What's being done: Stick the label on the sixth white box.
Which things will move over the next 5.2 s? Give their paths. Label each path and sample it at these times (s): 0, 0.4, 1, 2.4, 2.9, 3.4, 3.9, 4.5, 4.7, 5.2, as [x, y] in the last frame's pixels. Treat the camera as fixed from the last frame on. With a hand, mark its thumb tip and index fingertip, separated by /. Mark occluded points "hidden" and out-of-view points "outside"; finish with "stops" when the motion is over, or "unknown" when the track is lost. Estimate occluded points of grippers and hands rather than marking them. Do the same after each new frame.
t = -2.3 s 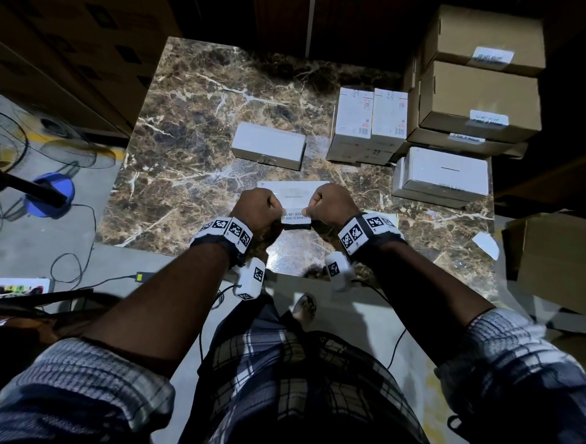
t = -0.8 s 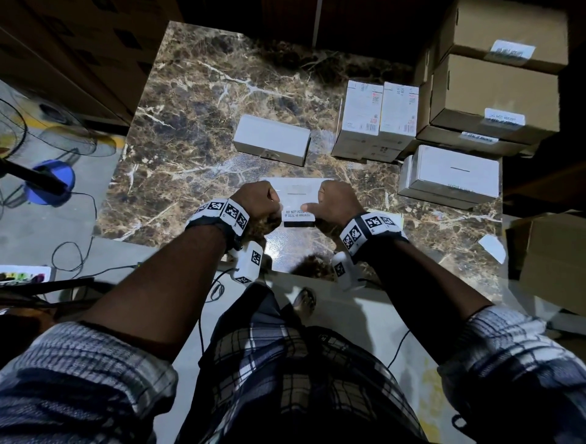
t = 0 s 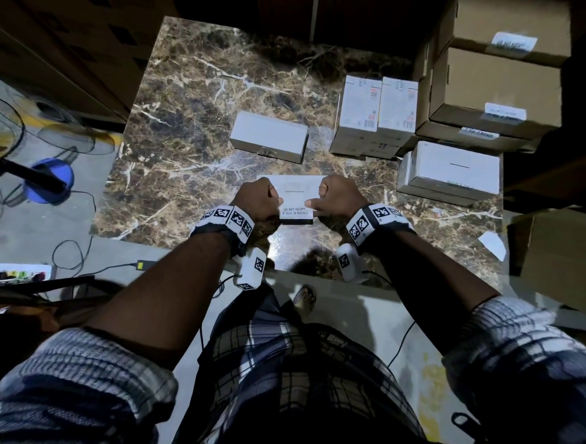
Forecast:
small white box: [294, 195] [295, 196] [298, 192] [285, 181] [278, 183] [278, 181] [284, 180] [279, 182] [278, 183] [293, 183]
white printed seal label: [296, 212] [296, 213] [298, 194] [287, 173] [277, 173] [278, 170] [286, 169] [282, 172] [277, 174] [296, 173]
left hand: [280, 199]/[273, 198] [278, 203]/[272, 198] [270, 200]/[275, 179] [268, 172]/[275, 168] [268, 174]/[273, 167] [270, 167]/[271, 163] [268, 171]/[270, 164] stops
right hand: [306, 202]/[327, 197] [307, 215]/[324, 197] [323, 201]/[320, 180] [295, 170]/[293, 170] [282, 173]/[283, 171] [278, 172]/[286, 170] [299, 169]/[296, 168] [278, 179]/[277, 171] [280, 174]/[281, 173] [317, 172]/[315, 170]

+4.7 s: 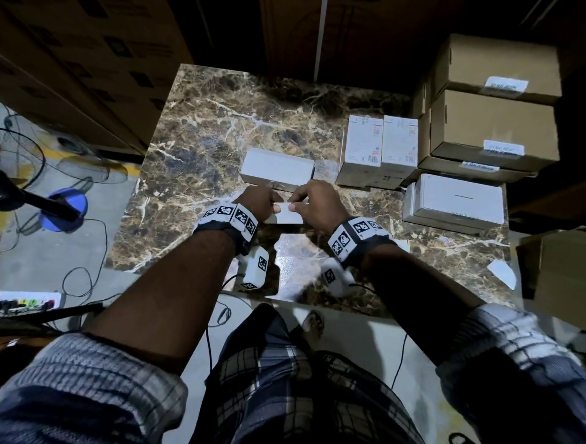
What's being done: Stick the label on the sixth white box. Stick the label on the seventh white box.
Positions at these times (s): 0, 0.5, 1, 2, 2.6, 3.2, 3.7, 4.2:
small white box: [287, 215] [300, 215] [301, 218] [401, 206] [469, 196] [471, 191] stops
white printed seal label: [286, 207] [303, 206] [304, 210] [410, 201] [477, 212] [476, 205] hidden hidden
left hand: [277, 206]/[281, 201] [276, 207]/[277, 200] [279, 211]/[277, 202] [380, 203]/[367, 191] [444, 198]/[441, 187] [432, 197]/[438, 182] [319, 159]/[327, 153] [252, 189]/[256, 163]
right hand: [288, 208]/[289, 207] [324, 205]/[322, 203] [313, 212]/[328, 207] [438, 209]/[441, 194] [499, 221]/[509, 207] [506, 219]/[514, 199] [386, 173]/[386, 158] [298, 195]/[296, 168]

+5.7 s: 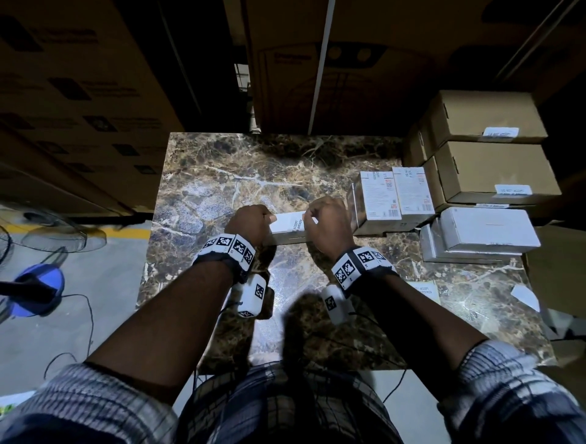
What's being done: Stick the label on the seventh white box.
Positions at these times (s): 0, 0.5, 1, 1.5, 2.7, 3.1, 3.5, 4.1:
small white box: [288, 227] [289, 227] [291, 227] [293, 230] [297, 228] [299, 225] [301, 219] [301, 219]
left hand: [272, 216]/[269, 219] [272, 222]/[266, 218] [280, 225]/[281, 207] [274, 229]/[281, 211] [272, 230]/[279, 218] [276, 229]/[277, 217] [277, 233]/[279, 217] [278, 234]/[279, 216]
right hand: [308, 213]/[307, 221] [307, 215]/[307, 218] [299, 225]/[303, 220] [299, 217]/[303, 223] [309, 224]/[310, 229] [306, 222]/[309, 226] [302, 219]/[307, 225] [296, 218]/[305, 228]

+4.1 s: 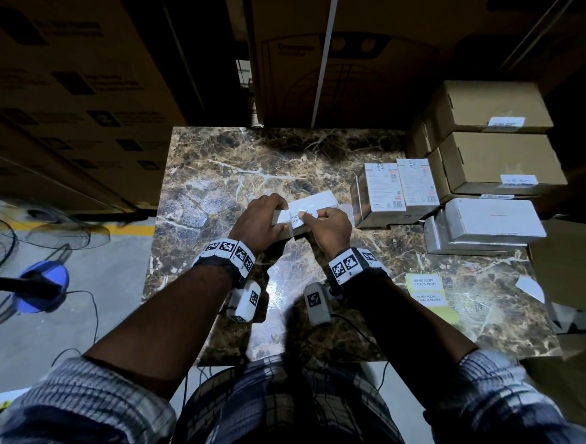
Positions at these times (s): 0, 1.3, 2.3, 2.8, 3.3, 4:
white printed seal label: [303, 216] [304, 215] [297, 219] stops
right hand: [300, 210]/[309, 220] [283, 212]/[306, 221] [297, 207]/[335, 210] [283, 212]/[307, 202] [295, 210]/[311, 200] [305, 217]/[308, 208]

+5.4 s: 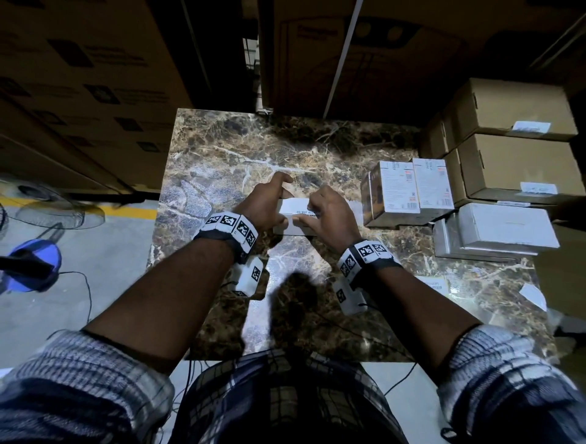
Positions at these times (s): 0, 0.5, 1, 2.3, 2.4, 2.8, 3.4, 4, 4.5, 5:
small white box: [299, 215] [294, 215] [299, 216] [305, 216] [310, 216] [315, 233] [424, 266] [573, 246] [551, 229] [544, 230]
white printed seal label: [301, 213] [301, 214] [301, 215] [304, 217] [307, 218] [313, 230] [420, 262] [558, 264] [547, 254] [537, 246]
left hand: [286, 224]/[289, 182] [285, 223]/[288, 184] [284, 225]/[287, 186] [285, 226]/[287, 189] [285, 227]/[287, 193] [290, 243]/[292, 215] [400, 265]/[399, 230] [544, 245]/[530, 227] [509, 239]/[513, 221] [504, 233]/[508, 217]
right hand: [297, 219]/[314, 214] [291, 219]/[294, 215] [309, 222]/[310, 220] [319, 223]/[319, 216] [328, 223]/[328, 219] [342, 233]/[346, 223] [450, 274]/[454, 246] outside [564, 255]/outside [570, 249]/[581, 239]

